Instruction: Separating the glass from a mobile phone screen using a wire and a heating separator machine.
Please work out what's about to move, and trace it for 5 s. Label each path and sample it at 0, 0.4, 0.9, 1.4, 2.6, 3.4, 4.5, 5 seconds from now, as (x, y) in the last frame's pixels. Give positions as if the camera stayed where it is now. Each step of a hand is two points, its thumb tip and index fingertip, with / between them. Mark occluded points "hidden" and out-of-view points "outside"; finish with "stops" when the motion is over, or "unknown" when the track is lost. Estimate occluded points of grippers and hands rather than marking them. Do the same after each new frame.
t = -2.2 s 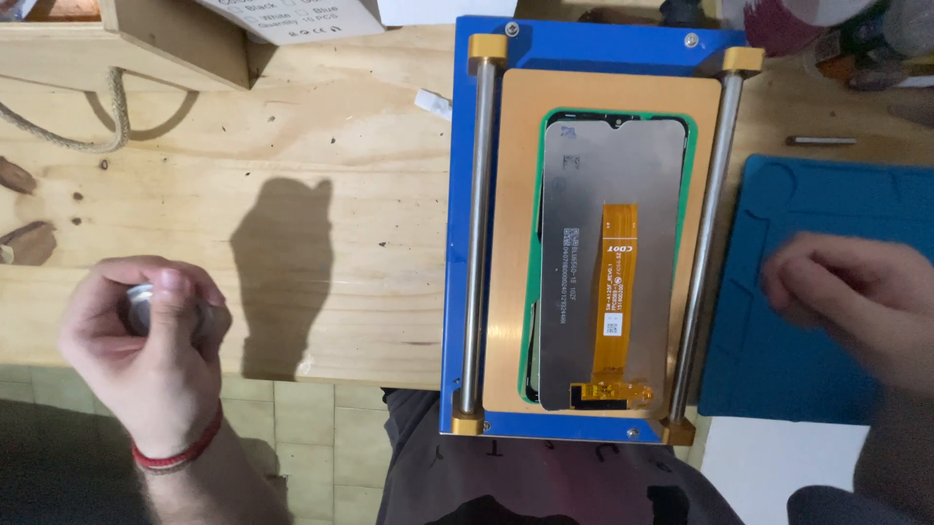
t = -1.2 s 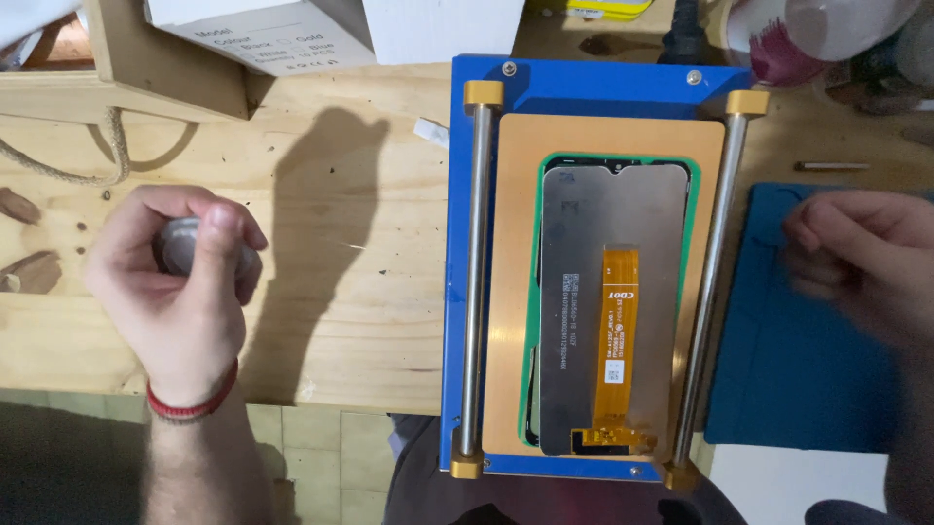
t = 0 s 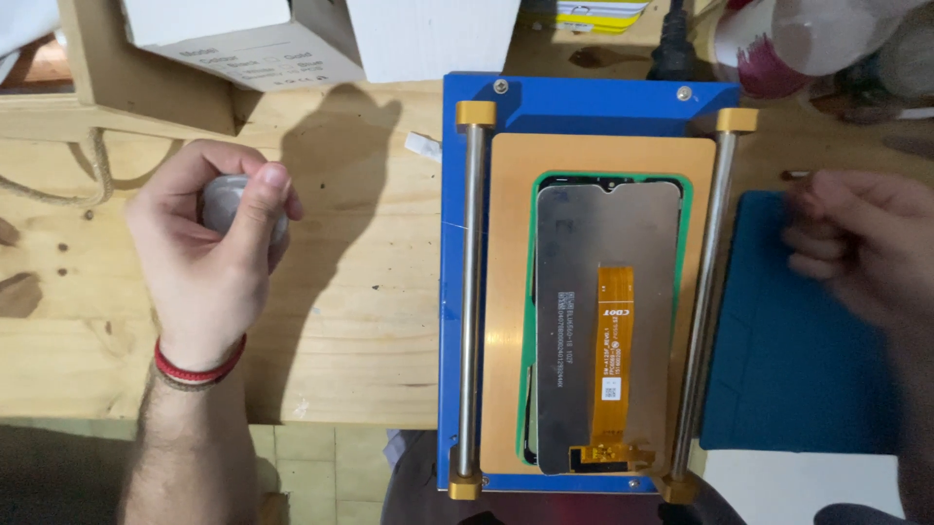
small round spool of cutting wire: (239, 207) (201, 220) (219, 212) (200, 202) (249, 171) (175, 202) (151, 204) (138, 185)
left hand: (275, 161)/(271, 194) (227, 171)/(228, 204) (246, 163)/(246, 198) (222, 147)/(223, 180) (272, 122)/(274, 160) (191, 143)/(196, 175) (160, 141)/(168, 182) (143, 124)/(155, 163)
right hand: (813, 187)/(812, 221) (785, 174)/(780, 216) (823, 150)/(817, 195) (820, 161)/(810, 205) (822, 136)/(819, 181) (895, 114)/(892, 157) (912, 94)/(889, 138) (828, 119)/(802, 162)

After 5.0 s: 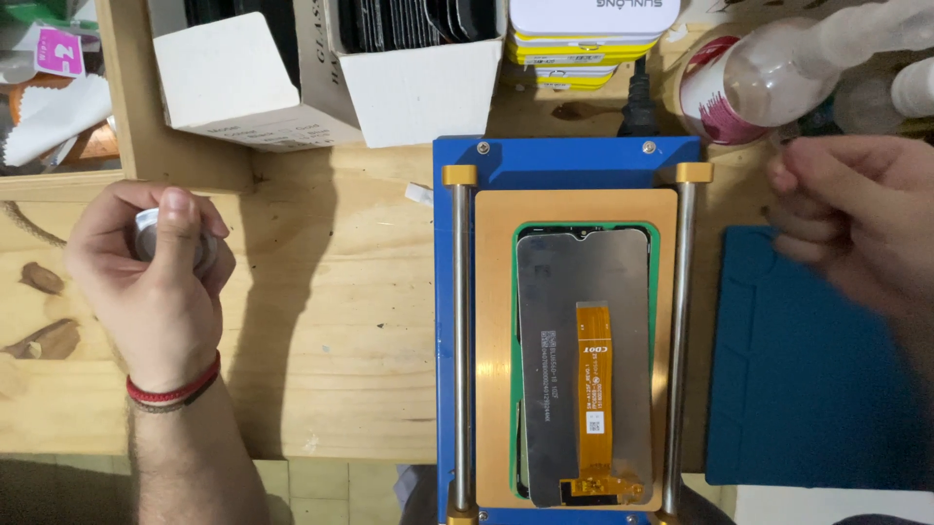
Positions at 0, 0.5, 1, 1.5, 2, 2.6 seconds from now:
phone display panel with orange flex cable: (585, 366) (585, 366) (585, 366) (587, 337) (605, 330) (599, 338)
small round spool of cutting wire: (169, 239) (221, 242) hidden hidden hidden outside
left hand: (176, 187)/(185, 219) (239, 192)/(247, 225) (80, 308)/(86, 317) unknown
right hand: (793, 157)/(775, 197) (864, 146)/(854, 176) (808, 258)/(817, 281) (662, 466)/(640, 426) (671, 470)/(658, 420) (675, 476)/(661, 426)

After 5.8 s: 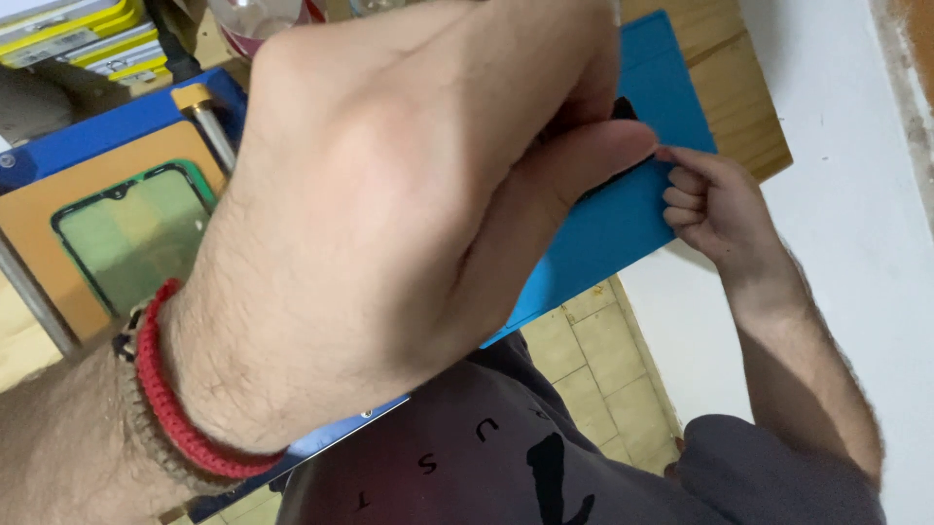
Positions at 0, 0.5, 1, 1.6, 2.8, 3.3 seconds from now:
phone display panel with orange flex cable: (610, 143) (585, 128) (585, 128) (584, 145) (603, 157) (603, 157)
right hand: (668, 150)/(680, 163) (616, 155)/(616, 161) (617, 150)/(616, 155) (645, 134)/(642, 132) (678, 181)/(663, 182) (598, 208)/(606, 239)

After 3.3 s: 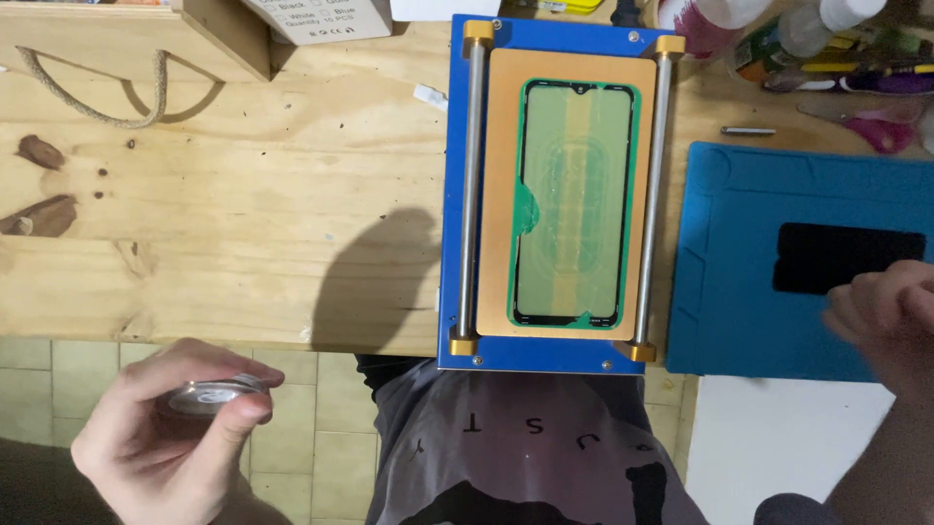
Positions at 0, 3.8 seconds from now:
small round spool of cutting wire: (213, 394) (299, 275)
left hand: (271, 395)/(239, 376) (268, 267)/(271, 239)

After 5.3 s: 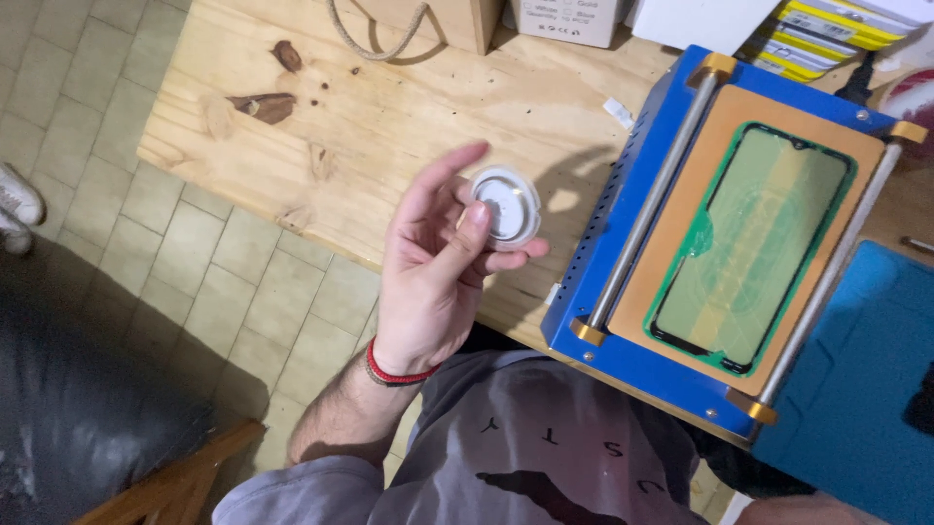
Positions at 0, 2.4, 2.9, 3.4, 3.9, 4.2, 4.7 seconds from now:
small round spool of cutting wire: (502, 207) (475, 226) (477, 226) (487, 241) (484, 227) (489, 235) (506, 229)
left hand: (486, 216)/(479, 148) (466, 230)/(461, 193) (472, 229)/(465, 157) (475, 232)/(475, 200) (479, 221)/(478, 195) (479, 223)/(475, 197) (495, 221)/(499, 183)
right hand: outside/(844, 519) (693, 490)/(713, 521) (692, 495)/(665, 500) (684, 506)/(706, 523) (726, 514)/(722, 518) (698, 497)/(665, 482) (606, 472)/(575, 453)

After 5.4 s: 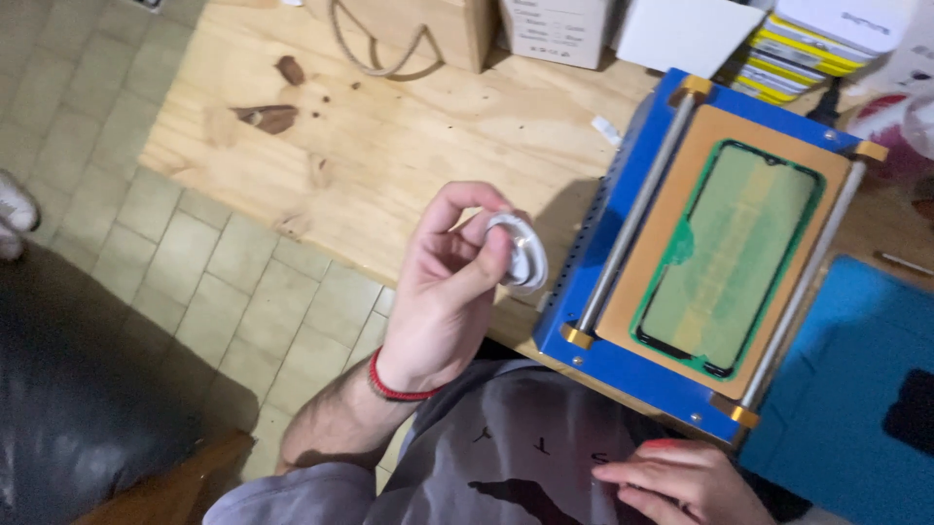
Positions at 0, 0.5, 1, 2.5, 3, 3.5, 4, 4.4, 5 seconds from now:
small round spool of cutting wire: (517, 252) (519, 244) (519, 241) (510, 247) (509, 243) (512, 262) (518, 252) (526, 273) (448, 169)
left hand: (508, 240)/(506, 215) (516, 231)/(522, 206) (512, 227)/(491, 211) (500, 233)/(509, 211) (498, 238)/(495, 201) (495, 240)/(509, 225) (506, 231)/(525, 203) (507, 250)/(506, 239) (421, 160)/(421, 132)
right hand: (618, 493)/(593, 469) (618, 497)/(594, 474) (593, 480)/(565, 464) (555, 463)/(532, 442) (569, 456)/(547, 430) (576, 461)/(556, 437) (569, 450)/(548, 428) (547, 443)/(529, 416) (553, 380)/(550, 371)

